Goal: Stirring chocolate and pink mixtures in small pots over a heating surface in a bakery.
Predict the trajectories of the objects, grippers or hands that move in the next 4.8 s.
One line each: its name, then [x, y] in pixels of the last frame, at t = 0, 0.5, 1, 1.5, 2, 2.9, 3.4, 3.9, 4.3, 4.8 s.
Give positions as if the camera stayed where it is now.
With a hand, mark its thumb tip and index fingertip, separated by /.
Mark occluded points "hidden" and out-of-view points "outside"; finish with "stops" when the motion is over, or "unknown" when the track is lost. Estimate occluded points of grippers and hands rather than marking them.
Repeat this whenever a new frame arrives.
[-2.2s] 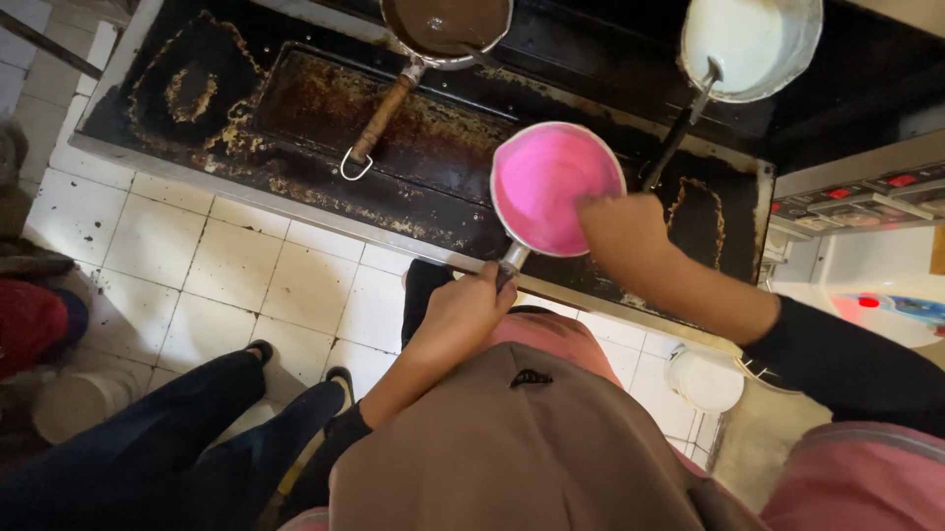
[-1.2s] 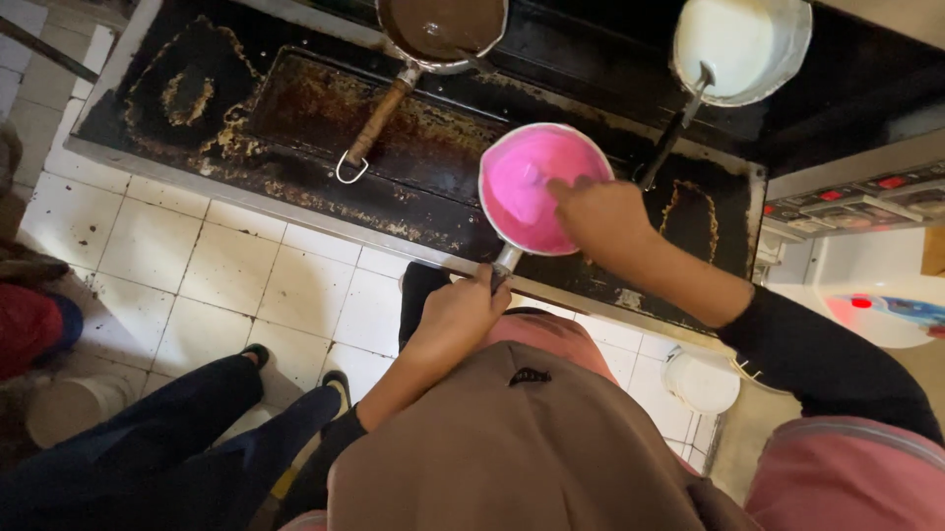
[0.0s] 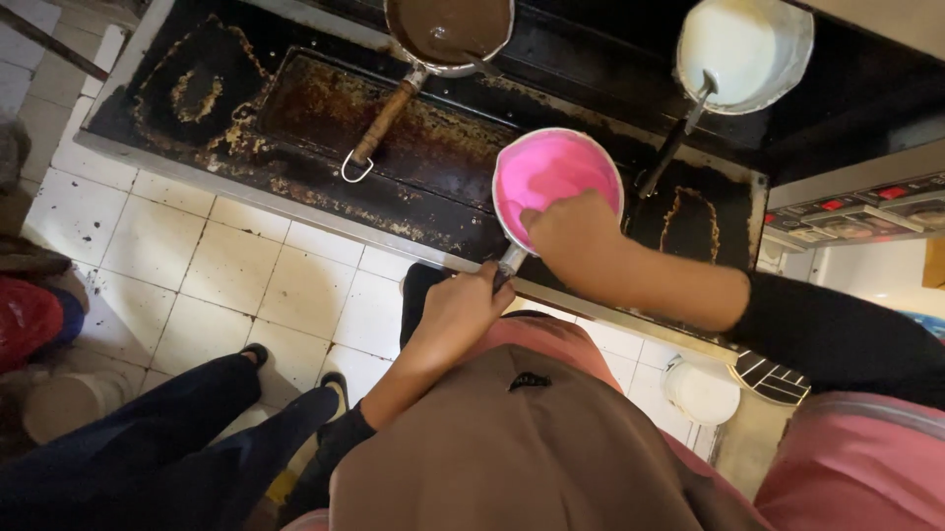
small metal saucepan of pink mixture: [558, 193] [552, 191] [563, 198] [563, 199] [560, 196] [528, 181] [537, 185] [551, 190] stops
metal spoon coated in pink mixture: [575, 182] [575, 201] [574, 220] [567, 222] [577, 169] [564, 201] [570, 168] [570, 233] [579, 156] [573, 253]
left hand: [510, 282]/[492, 277] [510, 285]/[492, 282] [517, 288]/[497, 283] [514, 288]/[496, 283] [508, 290]/[488, 284] [492, 274]/[489, 286] [500, 280]/[490, 282] stops
right hand: [555, 238]/[549, 227] [519, 148]/[525, 150] [595, 209]/[611, 204] [588, 209]/[596, 212] [597, 198]/[609, 204] [598, 208]/[585, 193] [607, 194]/[591, 181] [594, 246]/[587, 238] [595, 197]/[592, 189] [593, 269]/[585, 252]

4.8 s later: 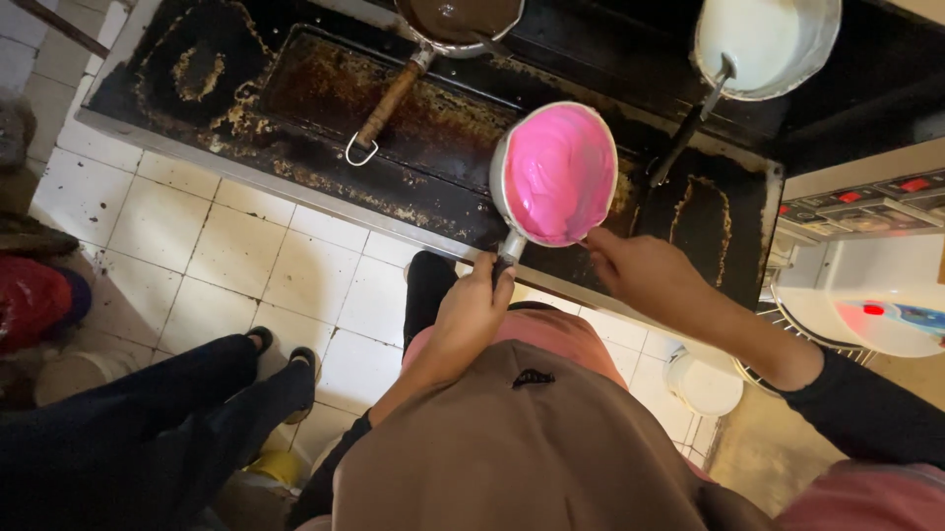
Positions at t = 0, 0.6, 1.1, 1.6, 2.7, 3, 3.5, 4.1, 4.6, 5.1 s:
metal spoon coated in pink mixture: [579, 240] [596, 171] [596, 201] [592, 222] [595, 206] [597, 208] [602, 204] [607, 197] [583, 126] [575, 179]
left hand: [510, 270]/[495, 260] [506, 271]/[492, 267] [507, 270]/[492, 264] [511, 269]/[494, 265] [505, 256]/[489, 255] [504, 252]/[490, 248] [506, 254]/[489, 253] [504, 254]/[488, 250] [497, 251]/[483, 245] [495, 252]/[483, 249]
right hand: [599, 258]/[591, 240] [609, 197]/[611, 181] [611, 224]/[611, 208] [612, 229]/[609, 211] [610, 210]/[607, 197] [612, 209]/[611, 198] [627, 191]/[638, 188] [623, 194]/[633, 193] [616, 158]/[592, 146] [597, 179]/[597, 170]

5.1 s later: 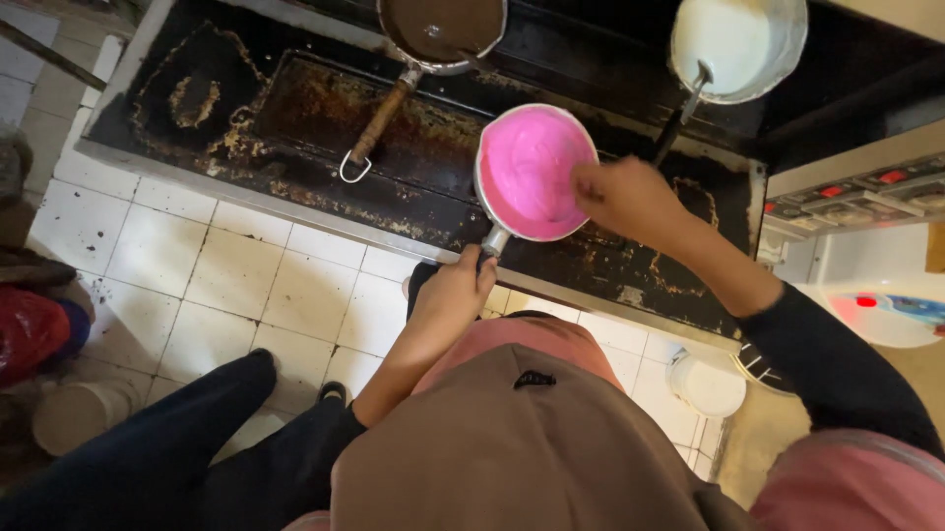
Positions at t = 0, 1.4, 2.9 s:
metal spoon coated in pink mixture: [564, 184] [577, 174] [561, 230]
right hand: [585, 184]/[585, 174] [591, 178]/[592, 168] [582, 226]/[596, 225]

